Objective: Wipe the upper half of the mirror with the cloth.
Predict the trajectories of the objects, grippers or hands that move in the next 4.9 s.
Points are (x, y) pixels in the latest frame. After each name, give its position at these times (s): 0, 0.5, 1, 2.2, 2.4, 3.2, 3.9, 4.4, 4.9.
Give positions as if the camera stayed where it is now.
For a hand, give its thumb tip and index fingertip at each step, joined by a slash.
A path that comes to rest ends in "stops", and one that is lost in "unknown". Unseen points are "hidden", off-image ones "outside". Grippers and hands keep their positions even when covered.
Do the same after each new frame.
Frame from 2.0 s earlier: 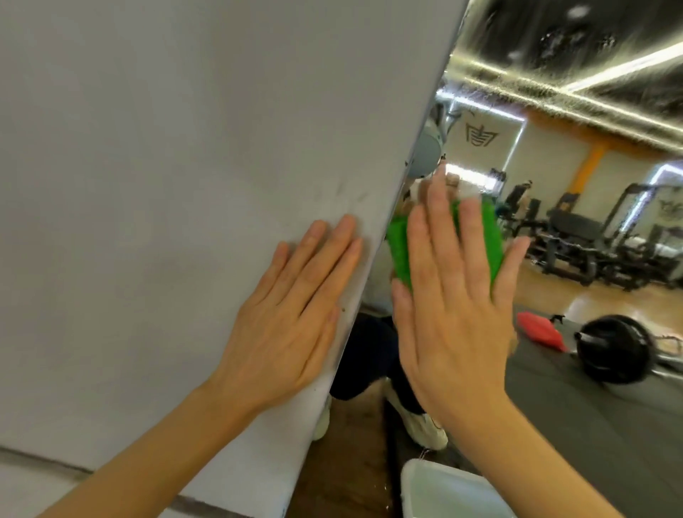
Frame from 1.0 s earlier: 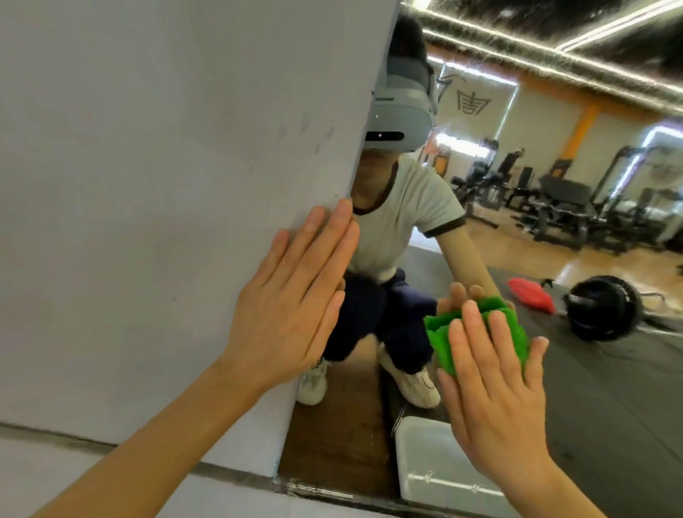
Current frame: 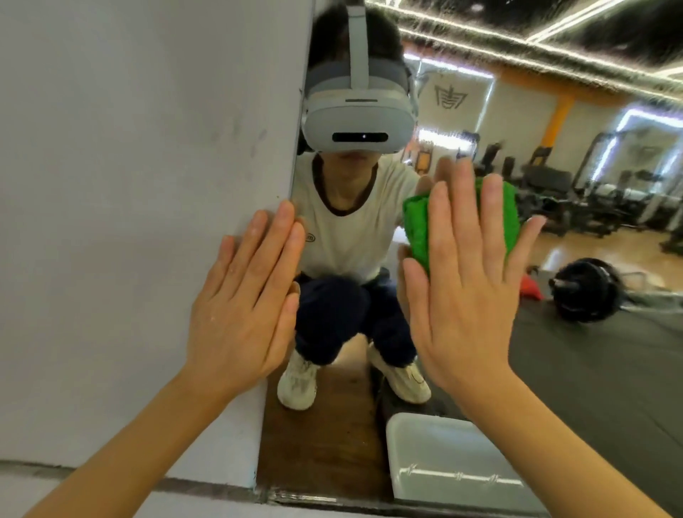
green cloth: (462, 224) (521, 203) (572, 233) (572, 350) outside outside (661, 350) outside outside
left hand: (289, 280)/(289, 213) (402, 306)/(410, 237) (417, 309)/(404, 239) (527, 322)/(563, 250) (523, 306)/(552, 238) (519, 313)/(556, 242) (515, 312)/(548, 240) (628, 317)/outside (626, 319)/(669, 251)
right hand: (419, 245)/(456, 174) (478, 221)/(527, 149) (520, 245)/(581, 180) (529, 363)/(559, 314) (646, 247)/outside (654, 291)/outside (618, 355)/(664, 311) outside outside

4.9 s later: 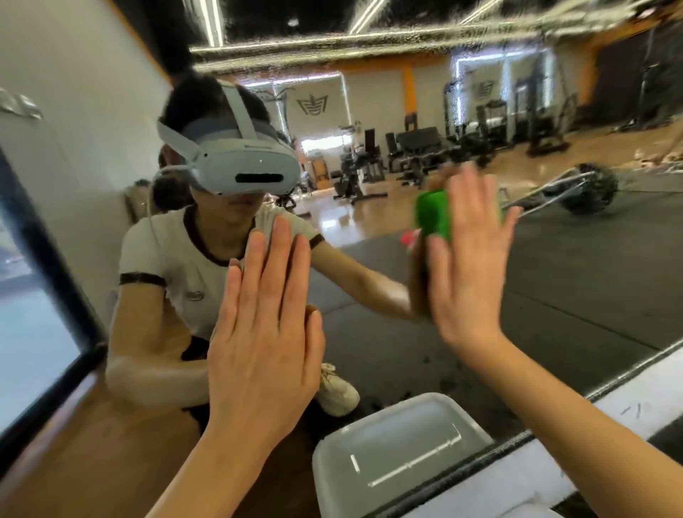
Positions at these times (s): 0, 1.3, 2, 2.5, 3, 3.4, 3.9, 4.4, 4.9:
green cloth: (459, 219) (454, 249) (567, 162) (585, 175) (594, 225) (573, 232) (607, 215) (624, 174) (632, 148)
left hand: (308, 300)/(291, 226) (412, 274)/(418, 209) (411, 277)/(409, 207) (412, 277)/(407, 207) (420, 282)/(412, 208) (502, 228)/(516, 162) (518, 218)/(527, 157) (518, 221)/(527, 159) (537, 253)/(541, 192)
right hand: (440, 228)/(464, 172) (415, 268)/(437, 211) (549, 171)/(581, 127) (575, 178)/(604, 142) (583, 229)/(611, 199) (554, 244)/(572, 200) (595, 218)/(618, 181) (608, 180)/(638, 142) (614, 156)/(641, 119)

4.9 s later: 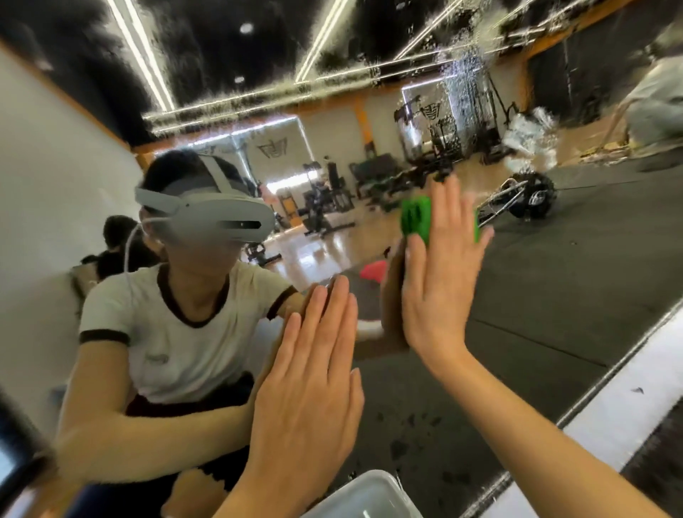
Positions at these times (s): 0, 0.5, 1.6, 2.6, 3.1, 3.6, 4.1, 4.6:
green cloth: (438, 221) (416, 154) (471, 249) (454, 253) (422, 280) (407, 301) (389, 327) (368, 368)
left hand: (352, 361)/(343, 289) (348, 366)/(339, 294) (374, 385)/(371, 317) (371, 388)/(372, 318) (372, 386)/(372, 320) (293, 446)/(281, 363) (265, 445)/(247, 369) (263, 437)/(242, 370)
right hand: (419, 233)/(441, 187) (401, 164)/(422, 113) (460, 257)/(472, 212) (443, 258)/(462, 215) (407, 295)/(417, 246) (393, 312)/(402, 264) (368, 342)/(392, 292) (344, 381)/(367, 329)

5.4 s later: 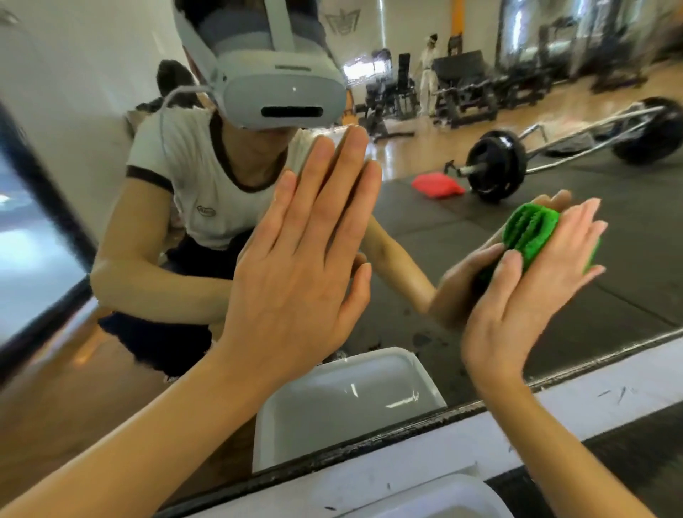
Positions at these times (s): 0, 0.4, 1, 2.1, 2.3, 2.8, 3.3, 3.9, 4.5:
green cloth: (546, 241) (501, 283) (429, 301) (238, 210) (410, 201) (320, 247) (314, 292) (151, 375) (9, 431)
left hand: (355, 243)/(358, 153) (239, 307)/(228, 217) (193, 317)/(149, 230) (143, 329)/(87, 231) outside outside outside outside outside
right hand: (528, 249)/(583, 211) (469, 293)/(503, 242) (425, 293)/(453, 264) (232, 245)/(222, 163) (417, 180)/(476, 140) (289, 259)/(362, 198) (289, 290)/(357, 250) (102, 389)/(156, 316) (19, 462)/outside

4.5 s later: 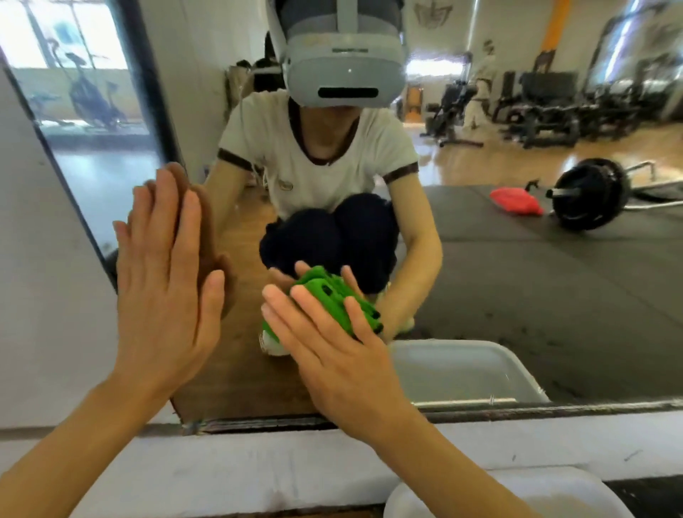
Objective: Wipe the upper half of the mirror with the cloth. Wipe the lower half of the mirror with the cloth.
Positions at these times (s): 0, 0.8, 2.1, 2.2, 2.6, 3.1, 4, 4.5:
green cloth: (323, 309) (472, 250) (277, 284) (300, 332) (242, 234) (183, 209) (189, 285) (221, 392)
left hand: (212, 253)/(176, 182) (221, 256)/(179, 185) (181, 277)/(137, 212) (181, 278)/(136, 213) (161, 283)/(95, 220) (130, 297)/(85, 240) (141, 353)/(102, 313) (143, 365)/(138, 333)
right hand: (309, 337)/(273, 297) (446, 271)/(458, 211) (278, 309)/(234, 270) (300, 352)/(251, 326) (243, 268)/(204, 214) (190, 241)/(142, 181) (201, 308)/(154, 275) (230, 406)/(177, 395)

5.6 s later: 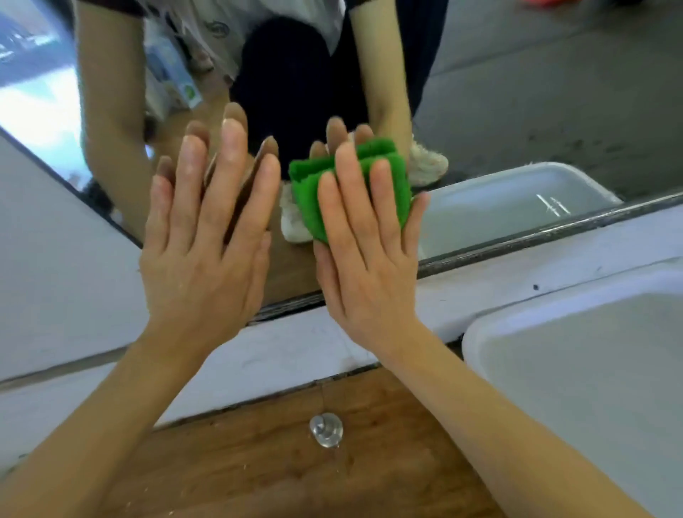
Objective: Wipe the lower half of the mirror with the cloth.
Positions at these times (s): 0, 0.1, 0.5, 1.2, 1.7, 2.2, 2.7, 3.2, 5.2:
green cloth: (350, 195) (346, 256) (389, 242) (464, 218) (488, 222) (449, 233) (435, 204) (475, 224) (681, 153)
right hand: (330, 228)/(339, 162) (329, 277)/(340, 233) unknown

